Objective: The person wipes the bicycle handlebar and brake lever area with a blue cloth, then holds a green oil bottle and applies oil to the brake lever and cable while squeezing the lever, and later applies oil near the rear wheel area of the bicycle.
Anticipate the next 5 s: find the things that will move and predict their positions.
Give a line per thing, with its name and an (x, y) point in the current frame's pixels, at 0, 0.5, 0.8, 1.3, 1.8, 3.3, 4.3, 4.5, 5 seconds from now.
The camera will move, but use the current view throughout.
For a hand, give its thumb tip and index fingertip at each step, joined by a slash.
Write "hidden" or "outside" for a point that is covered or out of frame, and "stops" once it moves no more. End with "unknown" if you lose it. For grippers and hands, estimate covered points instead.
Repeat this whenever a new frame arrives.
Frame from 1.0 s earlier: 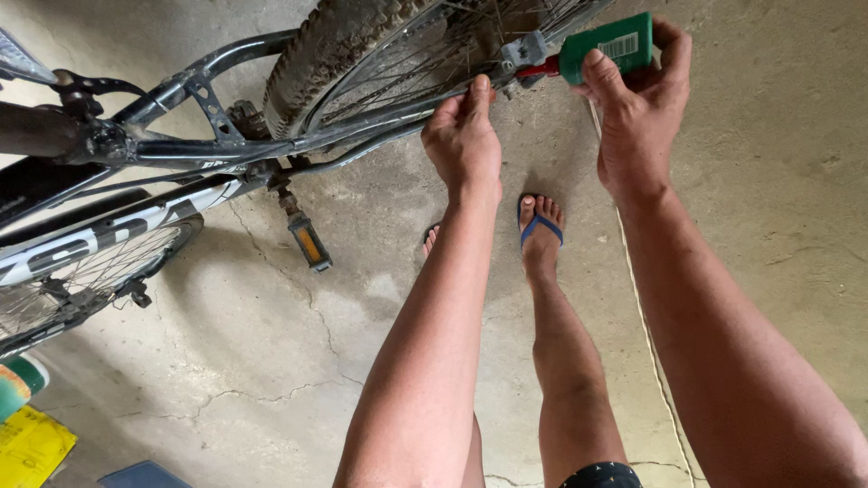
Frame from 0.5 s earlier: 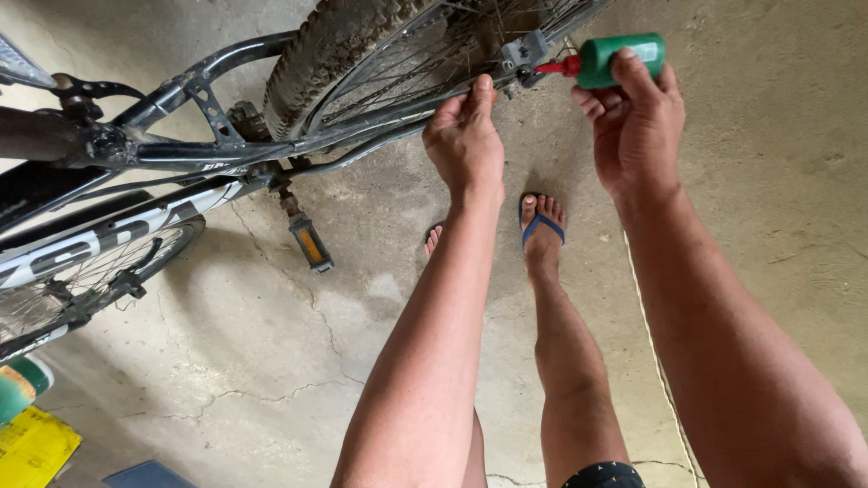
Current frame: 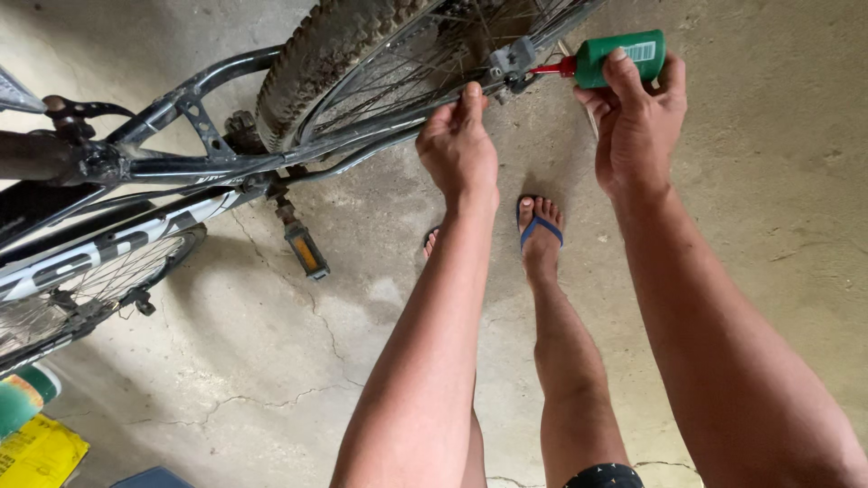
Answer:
green oil bottle with red nozzle: (616, 60) (604, 62) (612, 63) (605, 63) (623, 67) (629, 58) (223, 388) (147, 399) (23, 456)
left hand: (469, 85)/(482, 102) (468, 91)/(480, 104) (469, 92)/(481, 104) (467, 92)/(480, 107) (464, 93)/(476, 104) (461, 106)/(466, 110) (270, 340)/(287, 328) (224, 361)/(247, 349) (176, 336)/(195, 323)
right hand: (620, 56)/(635, 49) (606, 58)/(627, 48) (609, 59)/(634, 48) (604, 58)/(627, 47) (630, 60)/(640, 58) (634, 49)/(646, 43) (221, 387)/(213, 368) (137, 412)/(146, 380) outside/(23, 423)

